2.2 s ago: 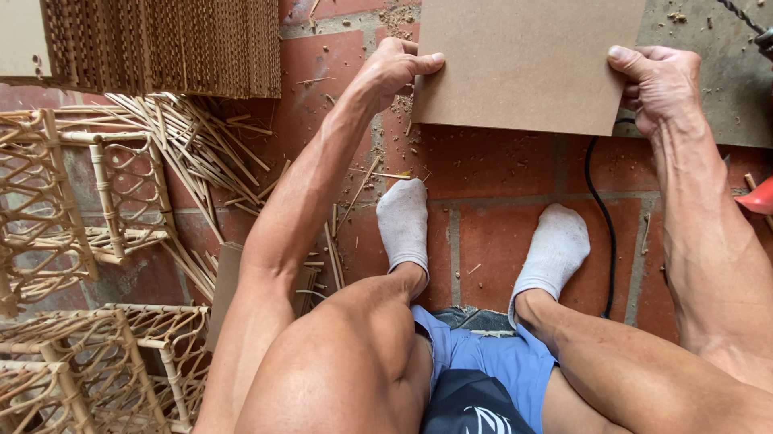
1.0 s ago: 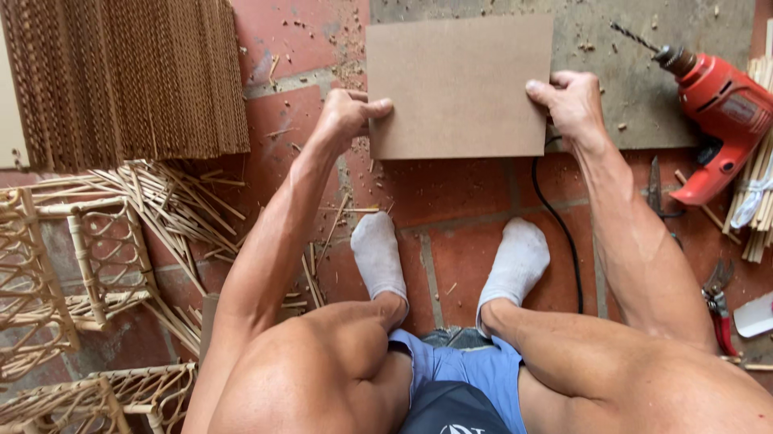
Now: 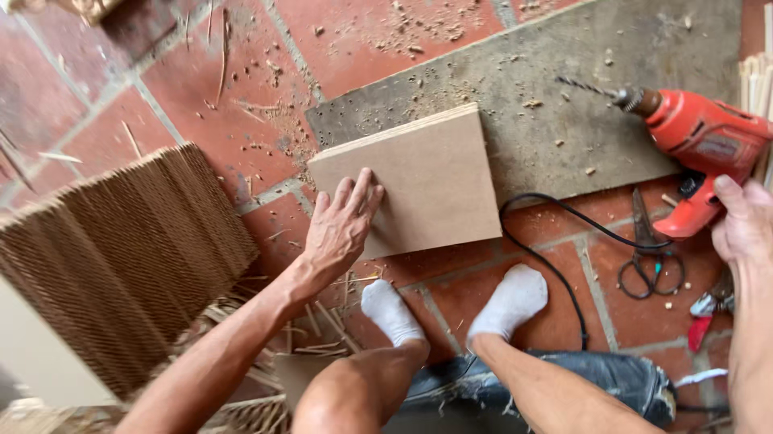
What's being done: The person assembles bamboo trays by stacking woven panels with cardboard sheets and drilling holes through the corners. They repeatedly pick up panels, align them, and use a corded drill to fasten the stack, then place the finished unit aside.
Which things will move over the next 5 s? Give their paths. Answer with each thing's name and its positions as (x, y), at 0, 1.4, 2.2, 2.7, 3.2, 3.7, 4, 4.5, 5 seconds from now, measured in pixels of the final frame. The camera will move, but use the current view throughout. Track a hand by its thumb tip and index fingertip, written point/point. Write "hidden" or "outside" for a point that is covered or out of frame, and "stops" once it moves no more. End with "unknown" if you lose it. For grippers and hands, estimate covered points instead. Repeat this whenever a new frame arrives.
red corded electric drill: (707, 135) (444, 433) (412, 357) (416, 357) (418, 360) (404, 339) (390, 336) (376, 314) (372, 307)
left hand: (356, 220)/(376, 184) (487, 379)/(463, 377) (462, 316)/(452, 337) (465, 315)/(455, 336) (467, 325)/(447, 331) (444, 344)/(433, 337) (436, 353)/(425, 338) (421, 343)/(410, 317) (413, 344)/(402, 302)
right hand: (712, 169)/(707, 157) outside (360, 387)/(423, 381) (361, 379)/(427, 383) (370, 376)/(423, 379) (350, 369)/(391, 372) (342, 355)/(386, 366) (329, 326)/(364, 347) (314, 323)/(356, 343)

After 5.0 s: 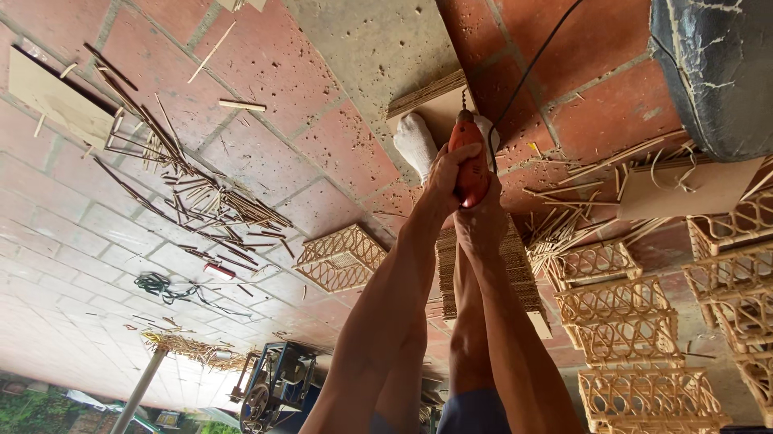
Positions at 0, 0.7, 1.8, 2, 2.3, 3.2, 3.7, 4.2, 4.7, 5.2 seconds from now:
red corded electric drill: (469, 160) (474, 156) (474, 155) (475, 154) (474, 152) (475, 148) stops
left hand: (476, 145)/(469, 138) (481, 137)/(474, 133) (482, 138)/(472, 133) (483, 139)/(473, 134) (481, 132)/(475, 128) (484, 128)/(475, 125) (484, 126)/(475, 121) (484, 121)/(477, 119) stops
right hand: (465, 201)/(488, 176) (462, 191)/(494, 171) (458, 190)/(491, 170) (458, 189)/(493, 171) (457, 185)/(493, 167) (457, 182)/(494, 163) (457, 180)/(494, 161) (459, 179)/(494, 160) (462, 179)/(496, 157) (466, 180)/(499, 153)

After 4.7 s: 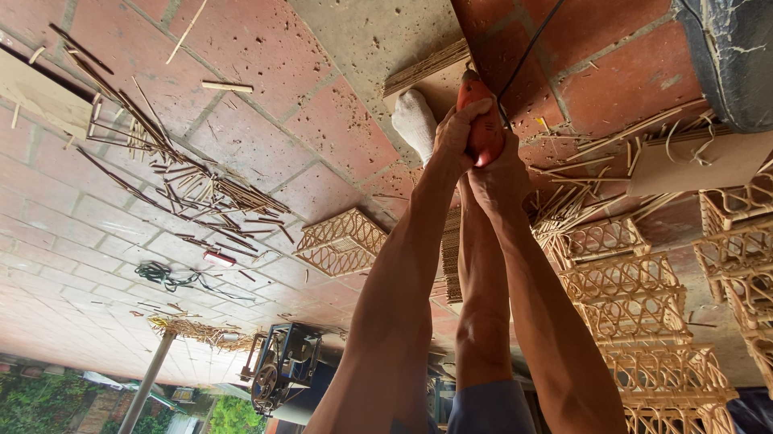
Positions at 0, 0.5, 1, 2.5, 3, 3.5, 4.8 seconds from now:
red corded electric drill: (481, 121) (482, 120) (482, 119) (481, 114) (483, 107) (488, 149) (377, 130)
left hand: (490, 95)/(482, 93) (489, 92)/(483, 92) (488, 90)/(486, 91) (485, 83)/(495, 84) (480, 74)/(498, 77) (477, 131)/(489, 113) (350, 129)/(364, 103)
right hand: (465, 159)/(502, 135) (470, 160)/(505, 130) (479, 159)/(506, 128) (479, 151)/(505, 117) (486, 151)/(507, 113) (499, 193)/(521, 150) (405, 152)/(383, 112)

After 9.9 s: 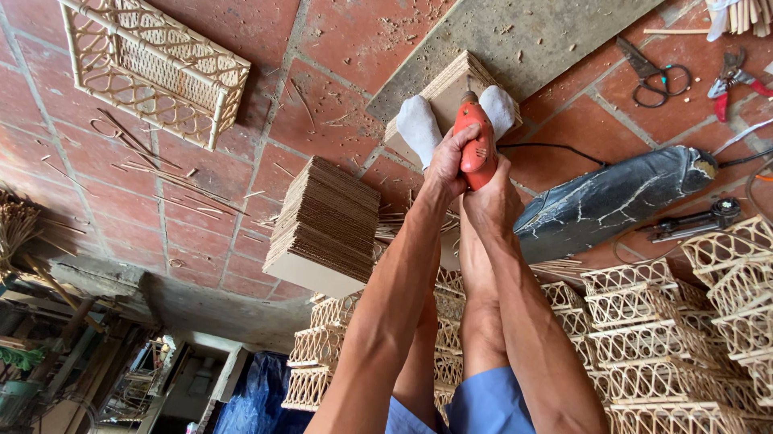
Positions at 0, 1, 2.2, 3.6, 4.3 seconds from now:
red corded electric drill: (476, 143) (476, 140) (477, 132) (484, 117) (448, 160)
left hand: (476, 123)/(478, 115) (474, 119)/(478, 113) (473, 110)/(481, 104) (470, 96)/(490, 91) (424, 154)/(438, 131)
right hand: (470, 182)/(495, 156) (472, 177)/(496, 152) (477, 171)/(499, 143) (499, 151)/(511, 118) (485, 194)/(480, 144)

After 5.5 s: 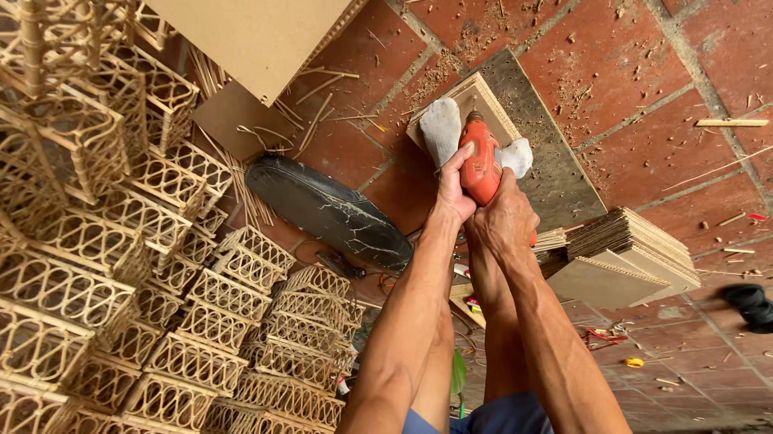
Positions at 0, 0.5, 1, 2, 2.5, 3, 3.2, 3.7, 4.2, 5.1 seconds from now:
red corded electric drill: (481, 162) (476, 163) (475, 162) (477, 156) (474, 156) (472, 155) (474, 153) (473, 151) stops
left hand: (468, 145)/(484, 144) (467, 145)/(483, 145) (466, 145)/(482, 145) (466, 138)/(484, 138) (464, 143)/(479, 142) (465, 139)/(480, 139) (468, 136)/(483, 137) (467, 133)/(483, 135) stops
right hand: (476, 197)/(502, 177) (471, 200)/(502, 170) (468, 199)/(496, 176) (474, 192)/(499, 171) (465, 197)/(494, 173) (463, 194)/(494, 170) (463, 191)/(496, 167) (465, 191)/(494, 166) (464, 188)/(494, 163) (465, 182)/(495, 157)

